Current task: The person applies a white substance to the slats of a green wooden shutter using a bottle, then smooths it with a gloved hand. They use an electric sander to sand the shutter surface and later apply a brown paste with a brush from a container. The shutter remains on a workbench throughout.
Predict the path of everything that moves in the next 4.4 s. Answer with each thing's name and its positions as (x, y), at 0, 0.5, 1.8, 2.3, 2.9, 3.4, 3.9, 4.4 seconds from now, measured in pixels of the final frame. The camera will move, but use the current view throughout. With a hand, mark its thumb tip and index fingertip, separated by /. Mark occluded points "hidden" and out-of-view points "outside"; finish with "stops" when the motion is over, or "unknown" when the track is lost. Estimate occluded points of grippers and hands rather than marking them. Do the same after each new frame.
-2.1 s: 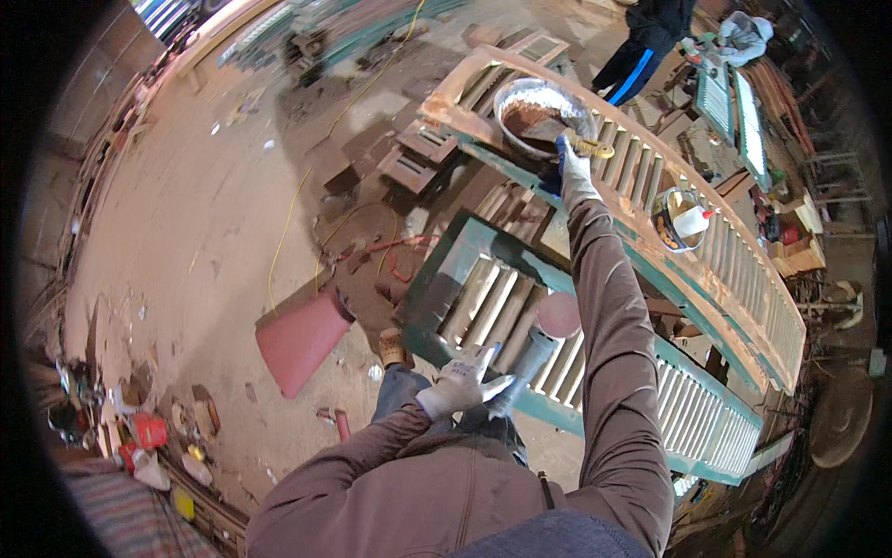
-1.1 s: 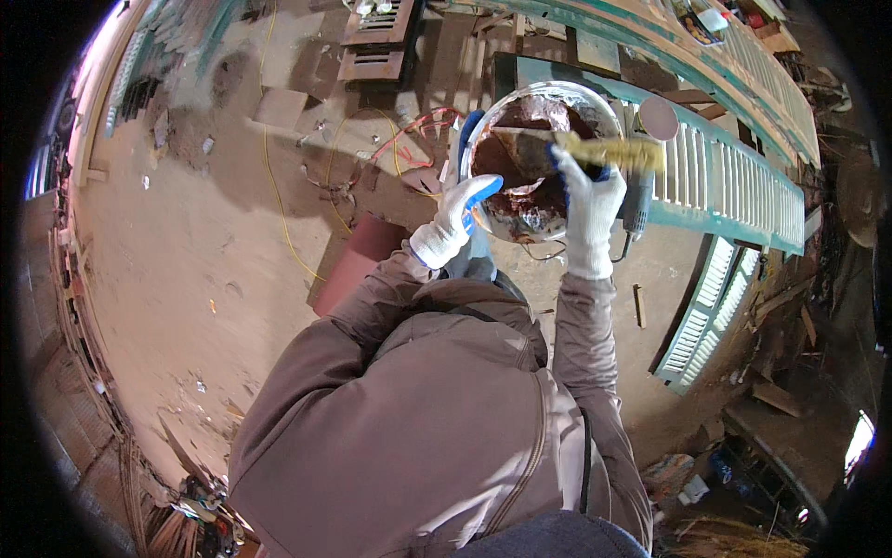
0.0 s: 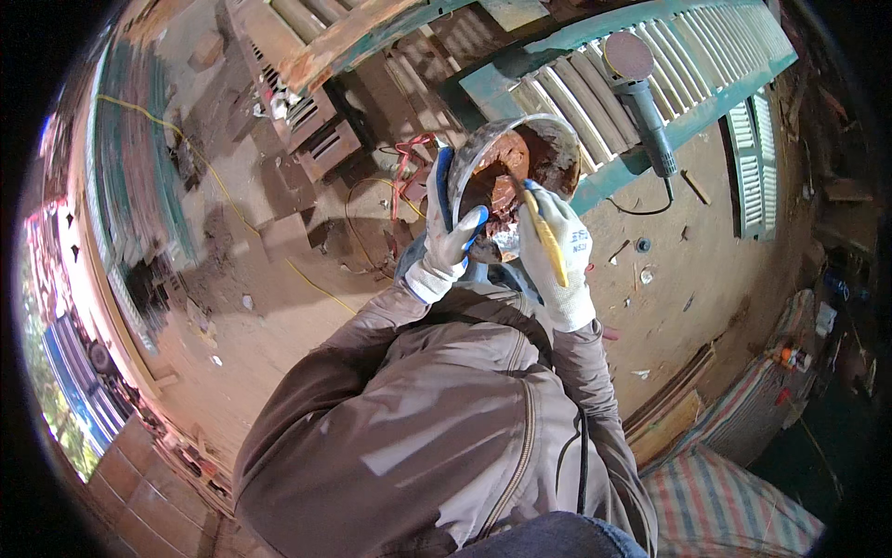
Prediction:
metal bowl of brown paste: (513, 174) (456, 183) (422, 178) (425, 173) (427, 173) (429, 174) (403, 179) (408, 171)
yellow-handled putty knife: (535, 216) (578, 241) (551, 250) (577, 232) (551, 234) (543, 242) (500, 148) (529, 149)
left hand: (484, 212)/(446, 151) (410, 185)/(400, 153) (367, 186)/(371, 164) (371, 179)/(381, 160) (373, 178)/(381, 158) (379, 179)/(383, 157) (356, 190)/(362, 172) (368, 197)/(369, 179)
right hand: (525, 214)/(529, 186) (562, 228)/(573, 210) (557, 250)/(564, 225) (575, 227)/(579, 206) (554, 226)/(559, 203) (543, 234)/(540, 211) (511, 138)/(508, 117) (522, 137)/(518, 119)

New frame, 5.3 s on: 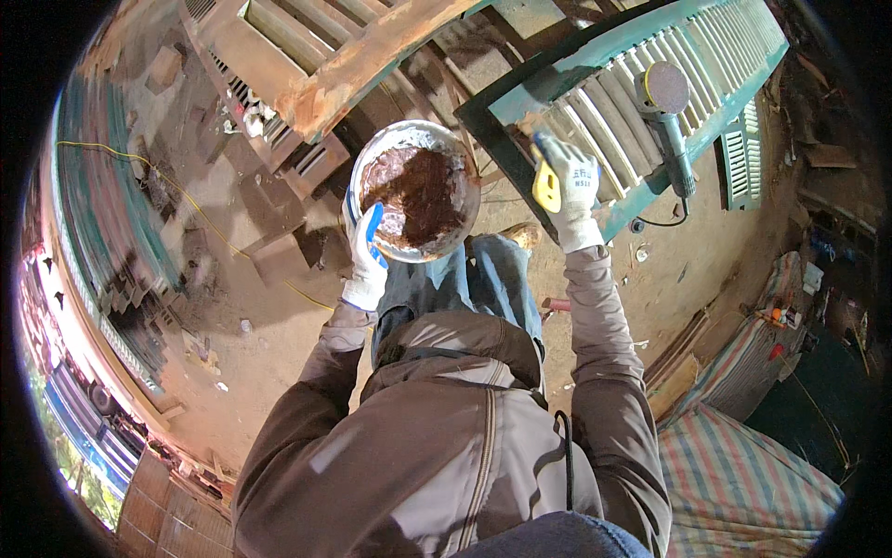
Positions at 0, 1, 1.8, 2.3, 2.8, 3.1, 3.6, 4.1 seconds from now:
metal bowl of brown paste: (415, 191) (417, 181) (412, 176) (408, 179) (410, 188) (411, 184) (426, 173) (454, 159)
yellow-handled putty knife: (542, 165) (518, 169) (525, 186) (566, 186) (587, 188) (537, 188) (537, 222) (505, 268)
left hand: (368, 215)/(363, 191) (363, 202)/(365, 178) (361, 200)/(362, 176) (360, 199)/(356, 174) (367, 206)/(357, 179) (368, 213)/(360, 188) (381, 192)/(369, 165) (393, 172)/(401, 156)
right hand: (538, 162)/(537, 134) (523, 157)/(523, 135) (521, 169)/(520, 148) (541, 176)/(539, 164) (571, 173)/(573, 166) (532, 171)/(525, 151) (522, 204)/(517, 180) (507, 247)/(496, 221)

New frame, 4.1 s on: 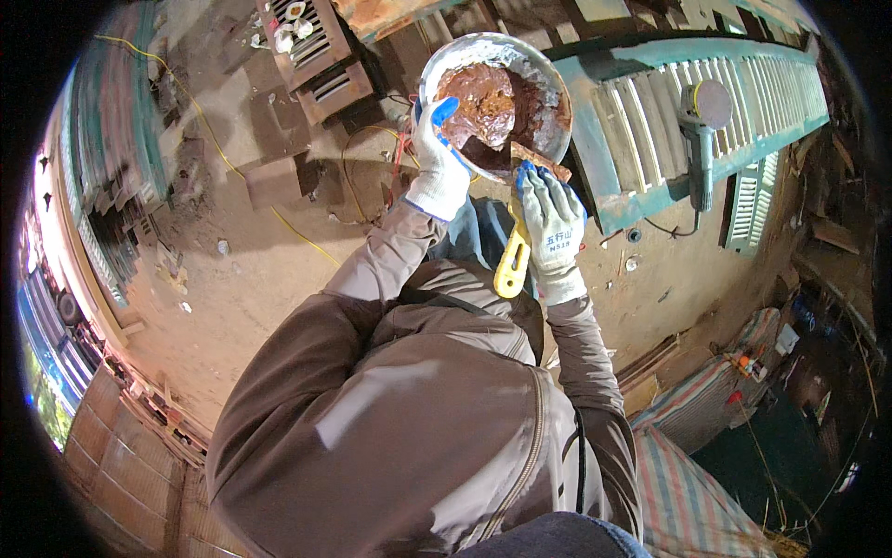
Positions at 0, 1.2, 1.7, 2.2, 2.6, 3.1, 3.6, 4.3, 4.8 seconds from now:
metal bowl of brown paste: (493, 107) (561, 87) (568, 121) (619, 168) (641, 162) (580, 149) (407, 151) outside outside
yellow-handled putty knife: (521, 223) (637, 235) (677, 266) (670, 317) (618, 324) (573, 308) (579, 177) (424, 54) (465, 151)
left hand: (429, 104)/(440, 91) (499, 82)/(509, 60) (512, 108)/(518, 83) (574, 140)/(580, 109) (599, 143)/(596, 105) (520, 123)/(522, 110) (378, 185)/(366, 174) (240, 24)/outside outside
right hand: (527, 203)/(524, 174) (631, 228)/(625, 218) (677, 266)/(663, 267) (680, 317)/(691, 292) (629, 283)/(661, 272) (575, 287)/(583, 264) (572, 159)/(555, 129) (427, 40)/(413, 20) (461, 129)/(460, 105)

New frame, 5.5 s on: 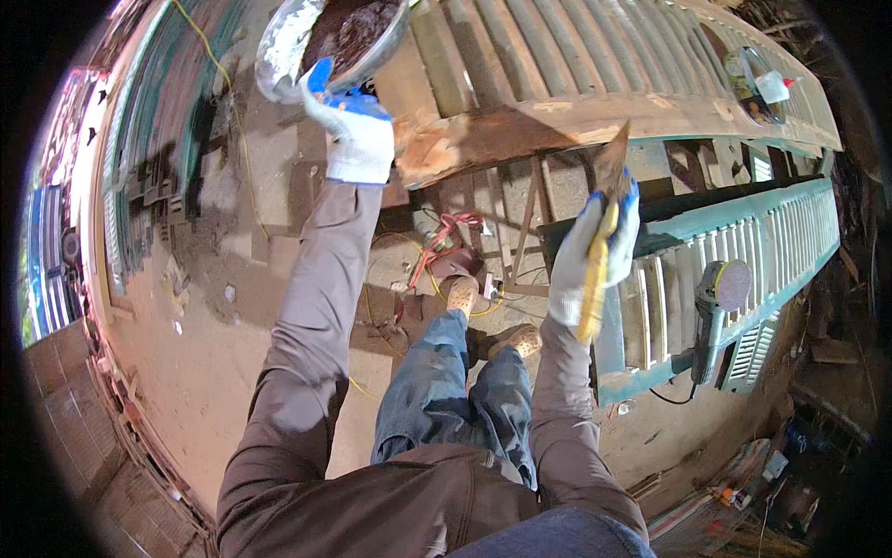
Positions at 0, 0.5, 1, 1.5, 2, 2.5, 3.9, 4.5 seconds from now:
metal bowl of brown paste: (334, 42) (331, 44) (327, 45) (335, 32) (333, 34) (330, 36) (460, 277) (689, 482)
yellow-handled putty knife: (605, 230) (540, 197) (599, 245) (503, 215) (688, 178) (595, 217) (647, 390) (688, 488)
left hand: (307, 69)/(325, 51) (304, 82)/(311, 67) (333, 81)/(307, 73) (310, 80)/(318, 65) (311, 86)/(323, 68) (311, 80)/(317, 66) (395, 359)/(390, 321) (664, 487)/(701, 452)
right hand: (594, 198)/(621, 180) (553, 184)/(574, 156) (587, 216)/(625, 200) (524, 206)/(546, 178) (691, 161)/(685, 151) (595, 204)/(594, 199) (622, 387)/(629, 366) (681, 486)/(702, 478)

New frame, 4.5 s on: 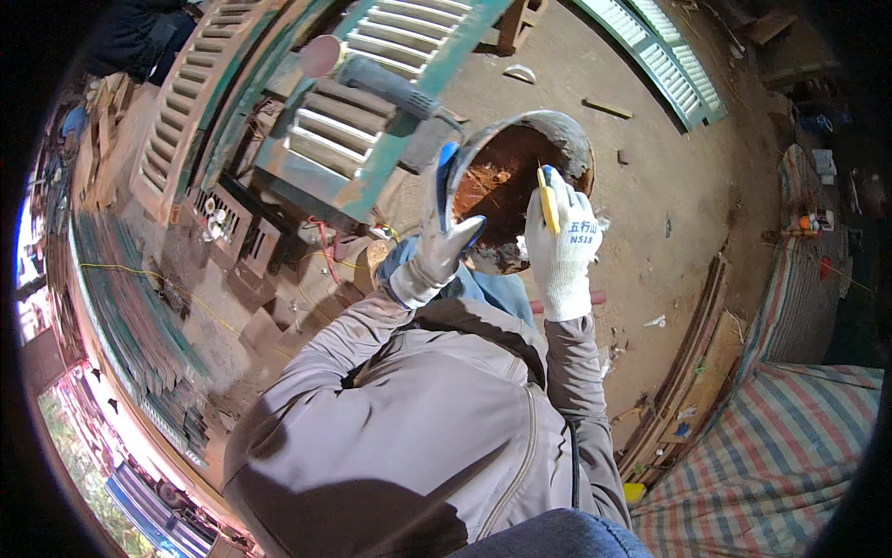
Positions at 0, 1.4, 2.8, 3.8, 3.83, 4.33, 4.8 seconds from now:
metal bowl of brown paste: (516, 188) (403, 86) (469, 5) (346, 155) (341, 160) (331, 193) (333, 187)
yellow-handled putty knife: (546, 198) (554, 21) (494, 48) (531, 40) (530, 41) (520, 25) (515, 57)
left hand: (479, 222)/(448, 148) (421, 127)/(385, 122) (464, 33)/(408, 26) (344, 197)/(328, 193) (340, 201)/(324, 198) (336, 225)/(322, 226) (344, 213)/(334, 219)
right hand: (534, 204)/(547, 170) (535, 23)/(533, 14) (483, 35)/(458, 12) (526, 34)/(514, 18) (524, 35)/(513, 20) (518, 29)/(504, 16) (514, 44)/(497, 34)

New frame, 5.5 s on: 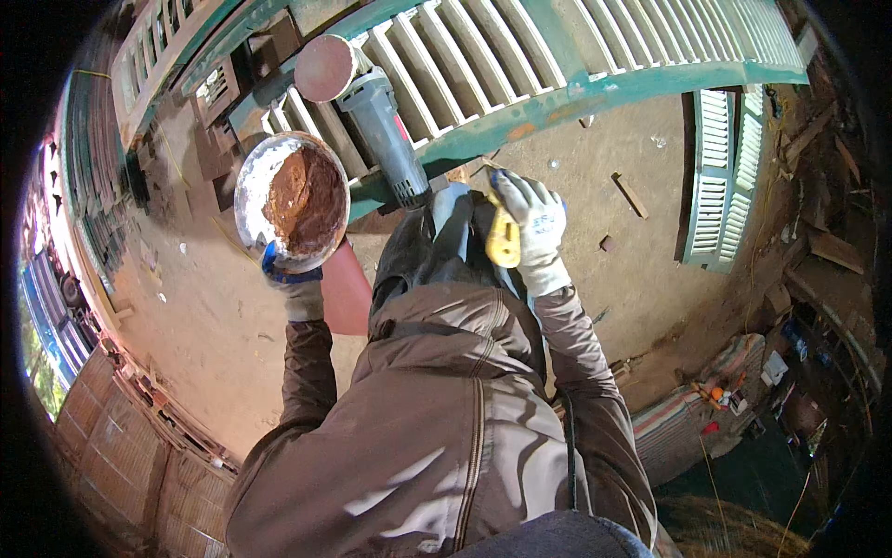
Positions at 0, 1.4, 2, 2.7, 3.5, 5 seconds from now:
metal bowl of brown paste: (293, 201) (297, 189) (295, 192) (307, 182) (347, 163) (500, 26)
yellow-handled putty knife: (500, 216) (567, 161) (502, 215) (498, 200) (584, 153) (500, 202)
electric disc sander: (374, 120) (374, 120) (374, 120) (374, 120) (374, 120) (287, 126)
left hand: (290, 240)/(278, 233) (287, 239)/(271, 229) (308, 228)/(296, 222) (287, 240)/(290, 225) (315, 239)/(306, 219) (318, 157)/(274, 138)
right hand: (508, 196)/(504, 170) (556, 163)/(554, 130) (502, 194)/(502, 165) (498, 188)/(492, 163) (578, 149)/(577, 117) (507, 188)/(495, 162)

